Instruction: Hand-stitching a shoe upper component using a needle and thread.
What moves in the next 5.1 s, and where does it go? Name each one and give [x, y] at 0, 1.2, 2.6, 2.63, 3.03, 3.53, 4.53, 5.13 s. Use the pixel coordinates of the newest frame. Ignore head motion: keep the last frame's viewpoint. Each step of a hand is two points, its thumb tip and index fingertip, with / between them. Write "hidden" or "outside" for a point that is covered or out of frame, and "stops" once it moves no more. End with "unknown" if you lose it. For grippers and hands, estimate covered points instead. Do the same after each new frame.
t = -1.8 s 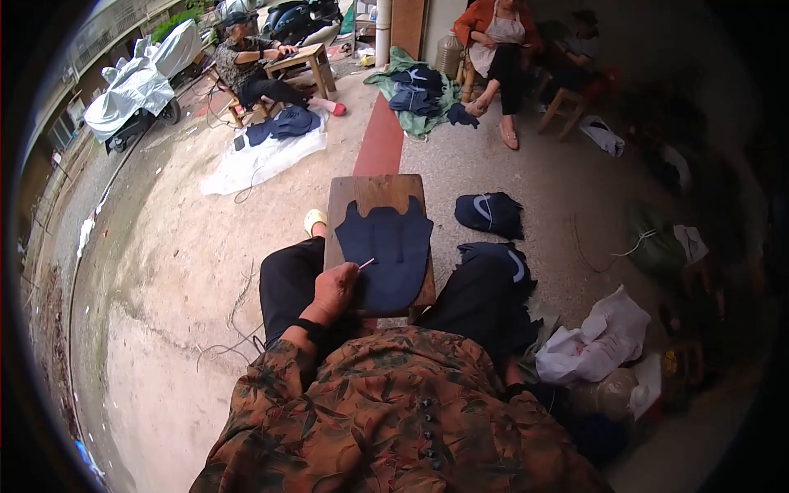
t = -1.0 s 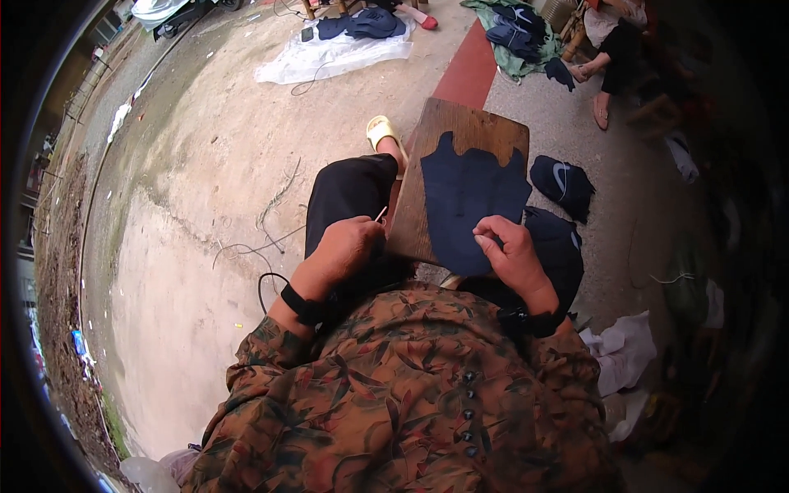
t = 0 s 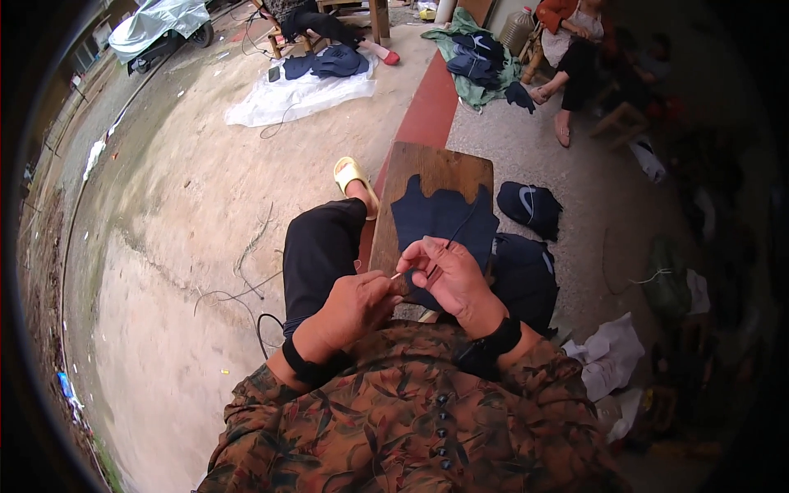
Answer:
pink lacing needle: [398, 275] [425, 228] [426, 245] [426, 245] [426, 249] [415, 259] [429, 237] [415, 220]
dark cord: [459, 228] [432, 239] [432, 254] [432, 254] [433, 257] [405, 257] [409, 250] hidden
left hand: [395, 301]/[391, 294] [424, 248]/[426, 253] [422, 249]/[419, 265] [422, 249]/[419, 265] [425, 248]/[424, 261] [407, 235]/[408, 239] [410, 238]/[413, 240] [398, 218]/[398, 217]
right hand: [429, 237]/[412, 254] [438, 247]/[438, 232] [438, 262]/[432, 256] [439, 262]/[432, 256] [440, 260]/[432, 253] [436, 260]/[430, 257] [438, 243]/[445, 229] [432, 238]/[438, 214]

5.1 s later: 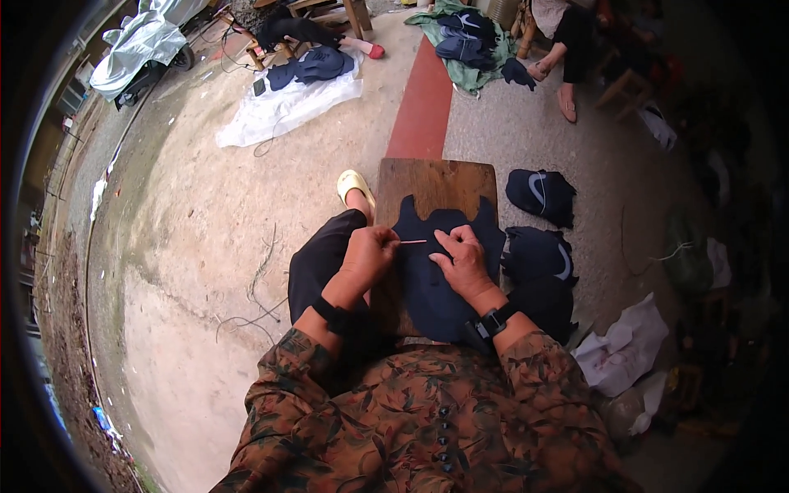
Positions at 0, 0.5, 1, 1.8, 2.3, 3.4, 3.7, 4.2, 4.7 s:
pink lacing needle: [413, 242] [427, 241] [438, 243] [437, 246] [462, 250] [451, 244] [449, 242] [460, 246] [449, 242]
left hand: [394, 242]/[394, 240] [419, 241]/[418, 240] [428, 250]/[428, 233] [433, 253]/[428, 234] [430, 255]/[424, 234] [431, 244]/[432, 242] [431, 243]/[431, 242] [451, 249]/[446, 246] [446, 259]/[439, 228]
right hand: [434, 258]/[438, 232] [435, 259]/[439, 233] [441, 247]/[444, 235] [443, 243]/[444, 242] [478, 255]/[478, 254] [463, 260]/[475, 237] [463, 262]/[473, 237] [462, 268]/[470, 243] [473, 247]/[471, 240]

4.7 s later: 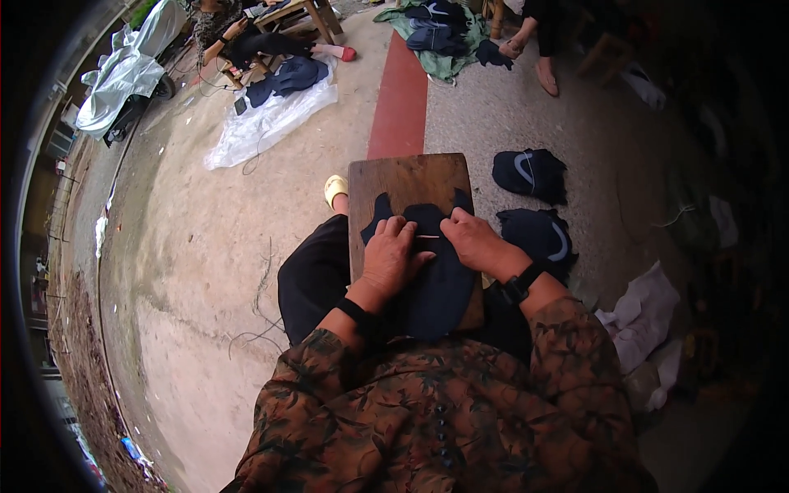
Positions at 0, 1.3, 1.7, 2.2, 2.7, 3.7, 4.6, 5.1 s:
pink lacing needle: [428, 237] [484, 224] [456, 229] [457, 231] [471, 227] [582, 198] [445, 241] [486, 235]
dark cord: hidden hidden hidden hidden [446, 242] [385, 269] [371, 237] [396, 236]
left hand: [426, 255]/[415, 225] [424, 254]/[411, 227] [424, 250]/[410, 225] [425, 232]/[423, 232] [438, 250]/[434, 246] [444, 282]/[442, 251] stops
right hand: [452, 239]/[450, 232] [501, 238]/[505, 239] [473, 229]/[477, 237] [475, 228]/[477, 232] [470, 218]/[464, 221] [578, 198]/[569, 202] [458, 241]/[459, 238] [498, 239]/[499, 238]

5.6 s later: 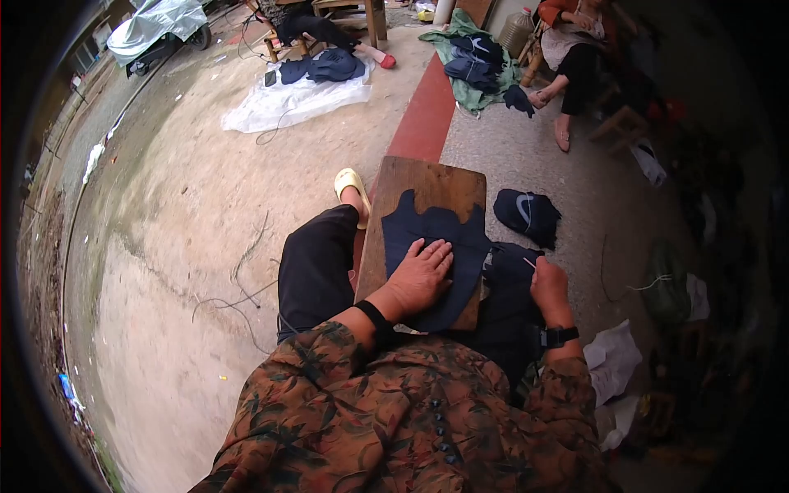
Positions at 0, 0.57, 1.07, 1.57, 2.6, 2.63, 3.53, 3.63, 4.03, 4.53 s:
pink lacing needle: [530, 263] [530, 267] [452, 249] [453, 250] [432, 248] [430, 249] [426, 247] [425, 247] [423, 245] [414, 248]
dark cord: [493, 249] [494, 250] hidden hidden [418, 238] [416, 240] [438, 244] [441, 245] [451, 247] [452, 247]
left hand: [447, 282]/[451, 255] [445, 282]/[450, 255] [445, 282]/[450, 253] [446, 284]/[452, 255] [416, 291]/[422, 267] [413, 290]/[419, 267] [410, 286]/[411, 260] [408, 281]/[409, 258] [398, 254]/[406, 242] [388, 251]/[394, 247]
right hand: [536, 270]/[538, 269] [537, 274]/[540, 273] [463, 250]/[465, 250] [466, 254]/[468, 251] [442, 255]/[445, 254] [441, 256]/[444, 255] [417, 251]/[421, 253] [416, 250]/[420, 250] [419, 271]/[417, 259] [417, 273]/[416, 257]

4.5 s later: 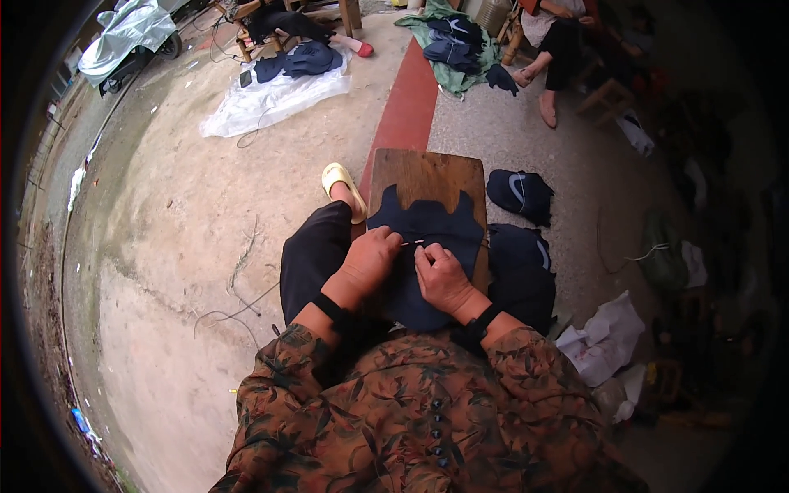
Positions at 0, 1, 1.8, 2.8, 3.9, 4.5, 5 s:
pink lacing needle: [415, 242] [413, 213] [200, 241] [267, 233] [428, 240] [435, 246] [454, 248]
dark cord: [454, 238] [455, 238] [313, 249] [342, 260] [365, 241] [370, 244] [375, 247]
left hand: [389, 248]/[395, 243] [412, 225]/[419, 223] [206, 245]/[207, 234] [269, 250]/[272, 245] [413, 246]/[413, 242] [420, 254]/[417, 254] [435, 258]/[436, 253]
right hand: [421, 267]/[418, 251] [424, 268]/[421, 249] [425, 261]/[460, 231] [418, 249]/[445, 224] [434, 248]/[438, 237] [557, 351]/[558, 348] [572, 339]/[568, 340]

